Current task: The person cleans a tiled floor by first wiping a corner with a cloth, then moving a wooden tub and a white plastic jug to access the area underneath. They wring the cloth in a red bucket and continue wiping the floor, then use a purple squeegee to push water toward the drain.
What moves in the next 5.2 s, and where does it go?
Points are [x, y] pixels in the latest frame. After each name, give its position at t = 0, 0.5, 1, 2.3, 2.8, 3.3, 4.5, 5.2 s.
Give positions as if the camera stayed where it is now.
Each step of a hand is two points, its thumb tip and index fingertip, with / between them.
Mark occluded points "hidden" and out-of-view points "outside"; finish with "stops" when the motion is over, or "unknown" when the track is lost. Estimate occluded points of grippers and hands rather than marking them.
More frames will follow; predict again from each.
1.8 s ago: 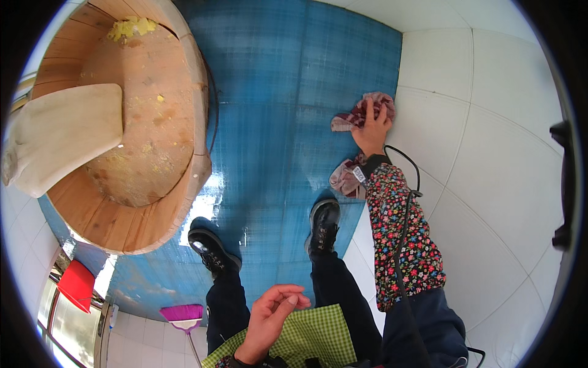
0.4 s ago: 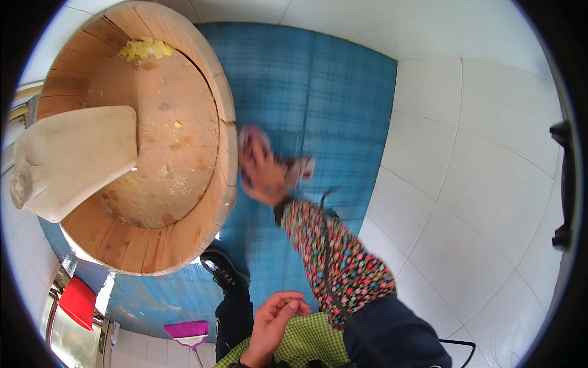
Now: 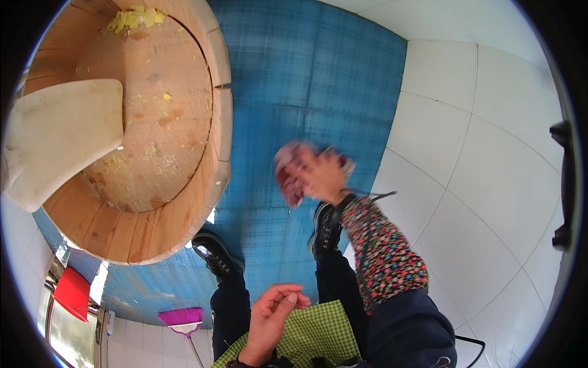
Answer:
pink and maroon cloth: [303, 171] [321, 173] [237, 273] [146, 277] [141, 272] [161, 270] [166, 273] [137, 270]
round wooden tub: [130, 124] [130, 124] [130, 124] [130, 124] [128, 115] [118, 120] [117, 123] [109, 130]
white plastic jug: [62, 138] [62, 138] [62, 138] [62, 138] [62, 138] [62, 138] [36, 138] [36, 133]
left hand: [294, 295]/[300, 287] [287, 305]/[294, 297] [245, 293]/[214, 274] [119, 261]/[126, 253] [111, 252]/[133, 245] [130, 259]/[147, 256] [141, 258]/[150, 247] [112, 250]/[119, 237]
right hand: [307, 183]/[295, 167] [302, 177]/[328, 164] [242, 272]/[235, 253] [218, 110]/[247, 88] [252, 92]/[247, 96] [211, 125]/[213, 124] [200, 65]/[185, 79] [210, 18]/[204, 35]

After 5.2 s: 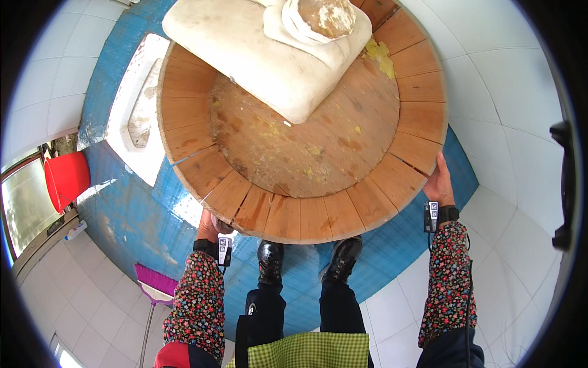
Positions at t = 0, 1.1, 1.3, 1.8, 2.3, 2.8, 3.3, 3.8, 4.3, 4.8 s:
pink and maroon cloth: [222, 225] [206, 218] [206, 216] [207, 221] [228, 213] [275, 228] [303, 250] [338, 263] [332, 261] [329, 264]
round wooden tub: [303, 115] [306, 116] [304, 109] [297, 112] [358, 145] [396, 176] [427, 197] [460, 203] stops
white plastic jug: [270, 51] [278, 51] [260, 50] [253, 58] [380, 98] [421, 118] [405, 132] [416, 152] [376, 169] [335, 137]
left hand: [212, 192]/[226, 188] [204, 188]/[203, 169] [206, 185]/[205, 169] [206, 192]/[204, 175] [250, 184]/[258, 165] [300, 206]/[306, 192] [323, 236]/[324, 230] [374, 258]/[372, 256] [369, 263]/[355, 253] [356, 275]/[351, 260]
right hand: [443, 150]/[423, 143] [438, 159]/[420, 149] [410, 166]/[407, 151] [402, 167]/[400, 146] [428, 245]/[431, 232] [451, 274]/[456, 262] [497, 264]/[502, 242] [534, 245]/[541, 216] [528, 234]/[540, 215] [521, 230]/[536, 210]

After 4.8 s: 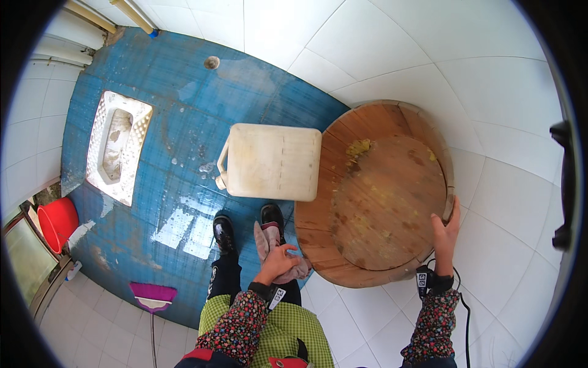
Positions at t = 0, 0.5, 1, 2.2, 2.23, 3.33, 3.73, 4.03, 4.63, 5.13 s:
pink and maroon cloth: [277, 255] [291, 299] [288, 266] [174, 255] [180, 256] [223, 257] [222, 254] [222, 254] [222, 254] [228, 255]
round wooden tub: [375, 194] [377, 198] [374, 203] [352, 197] stops
white plastic jug: [271, 163] [271, 163] [271, 163] [271, 163] [271, 163] [302, 154] [344, 181] [349, 179] [344, 182] [335, 180]
left hand: [299, 261]/[296, 250] [314, 330]/[317, 324] [319, 280]/[317, 273] [176, 274]/[176, 265] [178, 273]/[179, 265] [225, 276]/[227, 269] [227, 274]/[229, 268] [228, 275]/[231, 268] [232, 275]/[235, 269] [235, 274]/[237, 268]
right hand: [437, 215]/[455, 197] [437, 209]/[453, 190] [438, 205]/[454, 188] [375, 198]/[383, 166] [346, 197]/[344, 168] [289, 167]/[291, 166] [380, 223]/[382, 221] [385, 214]/[387, 213] [392, 208]/[393, 205] [381, 208]/[384, 206]

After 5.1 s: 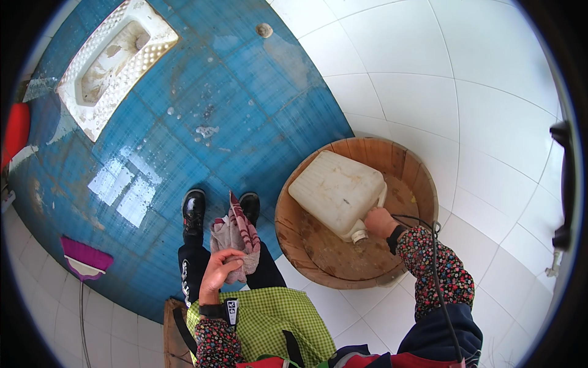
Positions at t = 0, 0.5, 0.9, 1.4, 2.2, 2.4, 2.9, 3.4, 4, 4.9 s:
pink and maroon cloth: [235, 240] [233, 240] [232, 240] [233, 248] outside outside hidden hidden hidden hidden
right hand: [372, 227]/[374, 226] [369, 221]/[368, 217] [372, 223]/[366, 212] [358, 227]/[358, 227] [259, 360]/[204, 330] unknown

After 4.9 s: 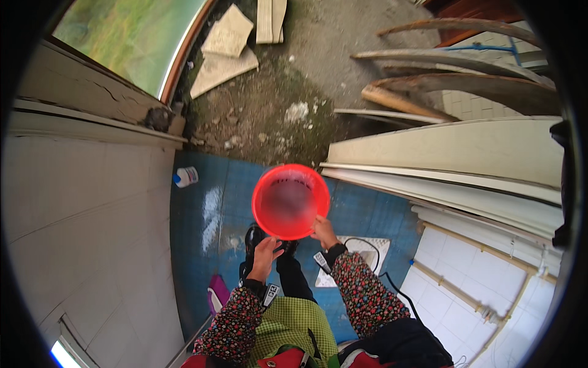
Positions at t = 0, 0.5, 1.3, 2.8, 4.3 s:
pink and maroon cloth: [287, 200] [288, 198] [281, 199] [288, 225] outside
left hand: [273, 238]/[278, 236] [269, 209]/[271, 209] [274, 201]/[280, 198] [279, 210]/[289, 213] [440, 366]/[441, 361]
right hand: [311, 218]/[308, 214] [294, 193]/[300, 182] [276, 210]/[278, 205] [292, 248]/[285, 239] outside/[439, 366]

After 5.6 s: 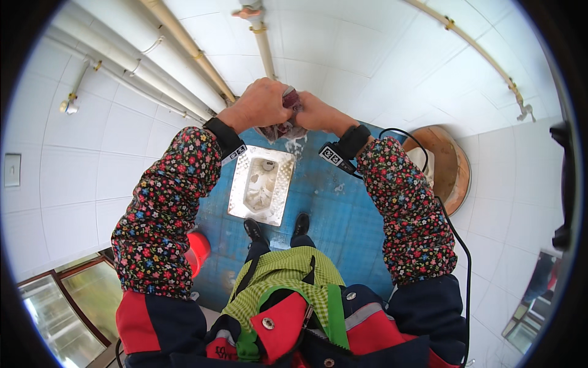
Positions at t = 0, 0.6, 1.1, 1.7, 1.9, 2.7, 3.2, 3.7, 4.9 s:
pink and maroon cloth: [286, 115] [241, 98] [194, 140] [222, 186] [230, 187] [286, 215] [226, 216] [210, 229] [210, 229]
purple squeegee broom: hidden hidden hidden [230, 283] [230, 283] [230, 283] [230, 283] [272, 352] [309, 308]
left hand: [290, 108]/[286, 101] [250, 88]/[244, 82] [200, 119]/[194, 115] [210, 171]/[203, 168] [212, 178]/[208, 178] [245, 222]/[249, 216] [211, 217]/[211, 217] outside/[310, 367] [257, 361]/[264, 365]
right hand: [291, 117]/[280, 108] [255, 94]/[244, 88] [205, 126]/[196, 122] [218, 175]/[207, 172] [231, 178]/[216, 168] [282, 197]/[276, 199] [280, 229]/[279, 231] [274, 223]/[275, 223] [322, 241]/[319, 245]

